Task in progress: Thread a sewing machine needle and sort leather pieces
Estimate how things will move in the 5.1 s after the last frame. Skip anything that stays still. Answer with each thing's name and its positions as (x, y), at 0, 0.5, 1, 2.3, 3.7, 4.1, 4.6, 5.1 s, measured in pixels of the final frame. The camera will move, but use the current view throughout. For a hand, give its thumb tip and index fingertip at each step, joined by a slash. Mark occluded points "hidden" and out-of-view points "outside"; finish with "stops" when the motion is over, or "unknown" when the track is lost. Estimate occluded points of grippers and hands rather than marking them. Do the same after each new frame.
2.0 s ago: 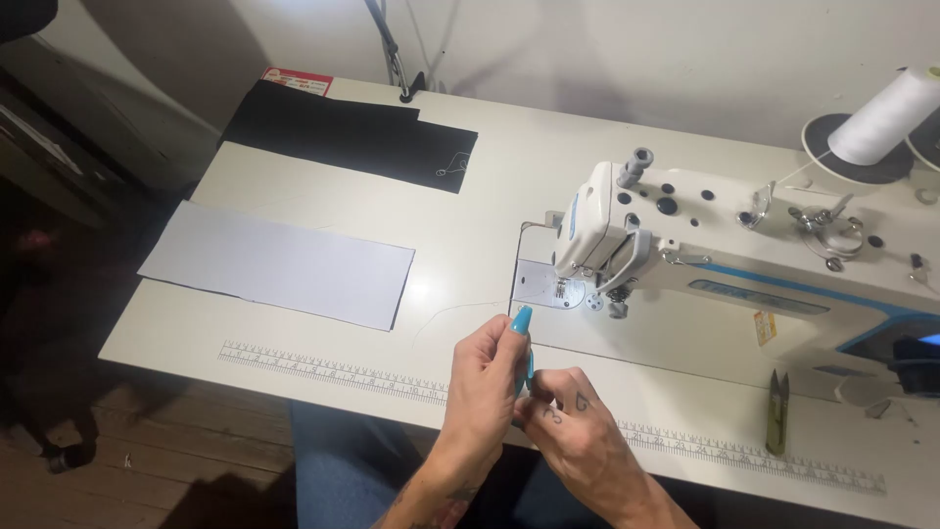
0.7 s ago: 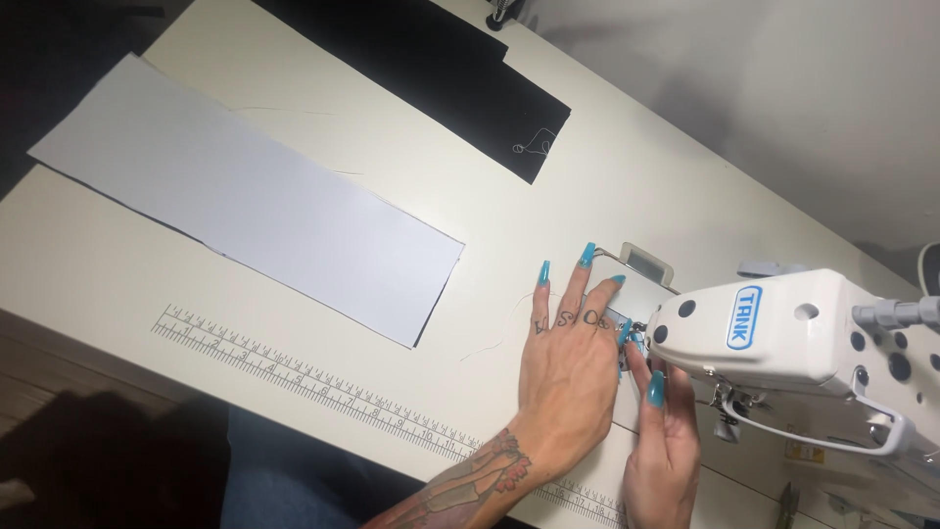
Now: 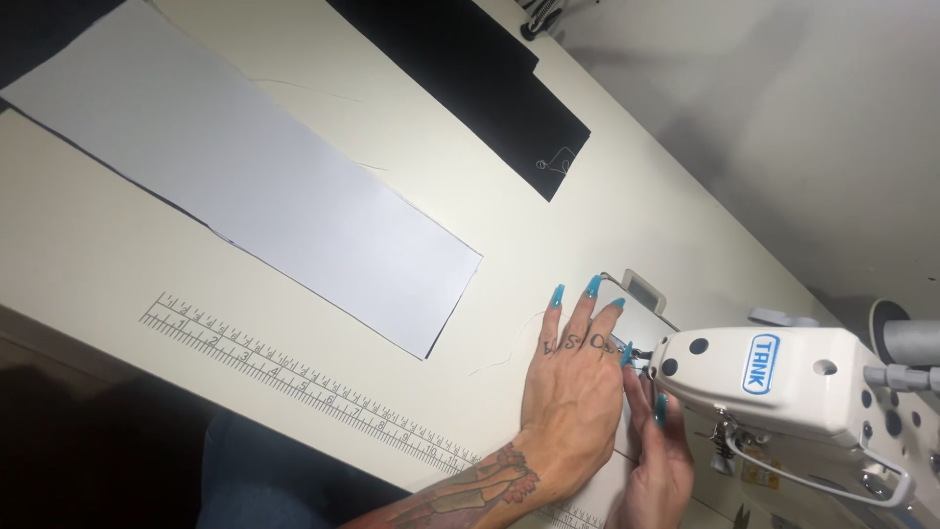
left hand: (609, 387)/(610, 345) (612, 381)/(608, 358) (612, 359)/(609, 340) (620, 341)/(615, 323) (620, 349)/(616, 320) (619, 348)/(616, 319) (619, 346)/(617, 322) (623, 346)/(617, 327)
right hand: (649, 418)/(659, 395) (652, 408)/(646, 380) (648, 400)/(619, 374) (650, 406)/(633, 372) (664, 404)/(653, 374) (660, 404)/(639, 374) (659, 404)/(630, 375) (657, 404)/(630, 374)

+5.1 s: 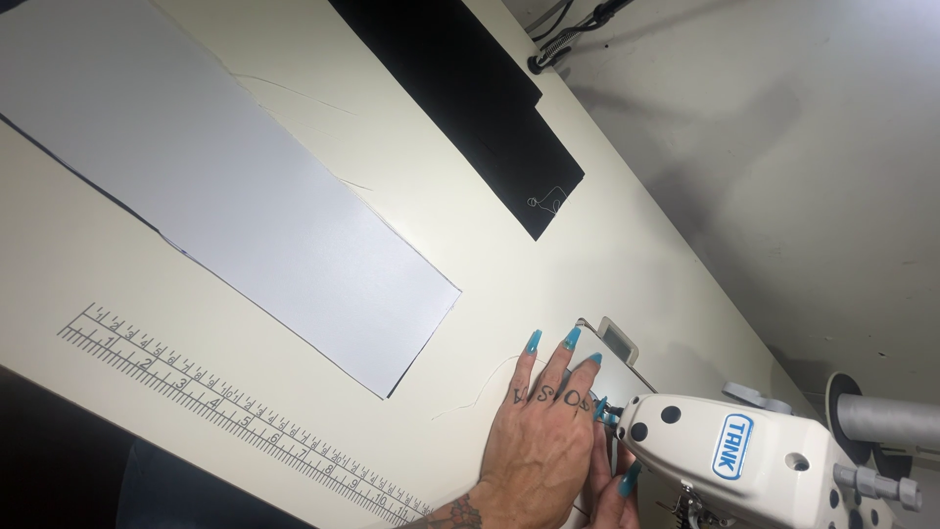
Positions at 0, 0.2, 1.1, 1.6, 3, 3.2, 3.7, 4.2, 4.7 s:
right hand: (619, 476)/(594, 437) (620, 477)/(594, 437) (624, 478)/(612, 437) (624, 478)/(607, 436) (620, 475)/(594, 436) (619, 476)/(591, 435) (618, 477)/(592, 434) (617, 476)/(597, 433) (627, 481)/(617, 437)

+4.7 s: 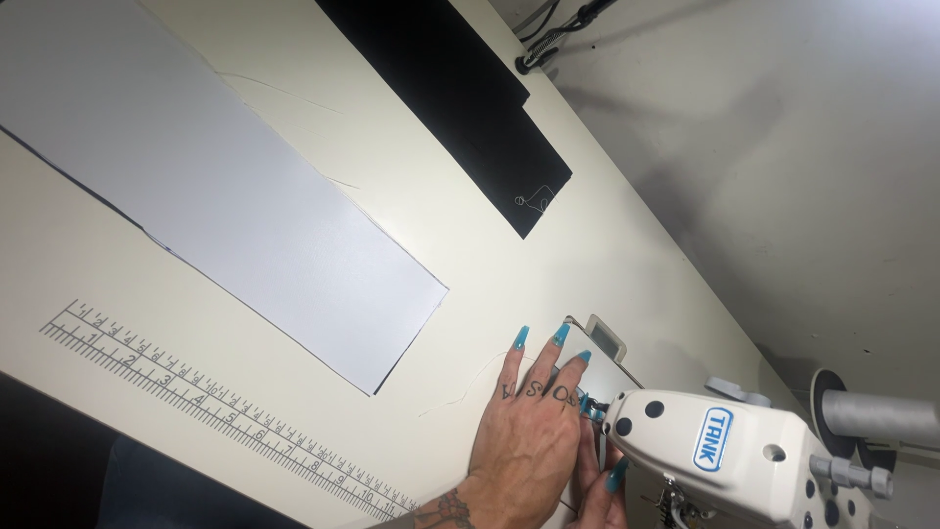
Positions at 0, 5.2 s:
white sewing thread: (592, 410) (579, 388)
left hand: (576, 417)/(577, 382) (578, 397)/(568, 387)

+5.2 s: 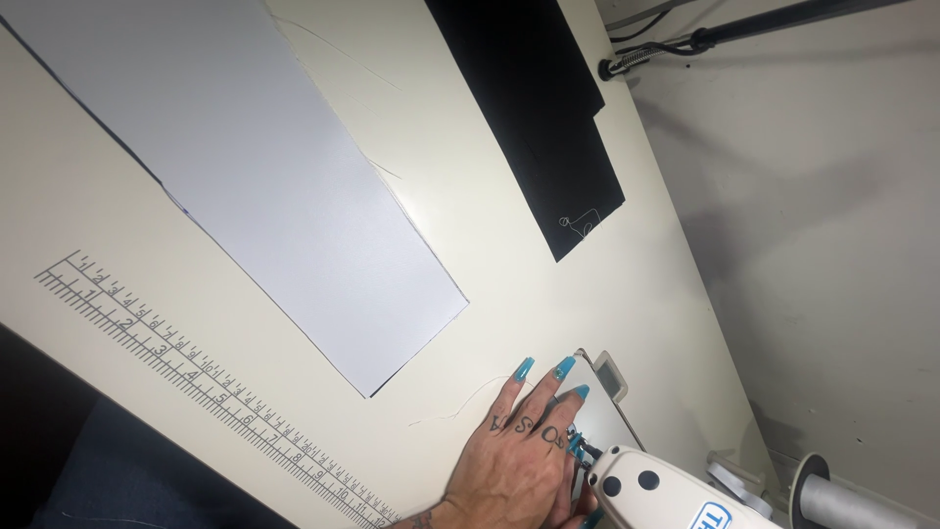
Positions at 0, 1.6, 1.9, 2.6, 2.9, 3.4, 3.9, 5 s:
white sewing thread: (579, 448) (579, 452) (583, 452) (601, 480) outside outside outside hidden
left hand: (577, 461)/(567, 440) (575, 479)/(558, 449) (580, 481)/(561, 451) (575, 484)/(587, 461) outside/(635, 499) outside outside outside

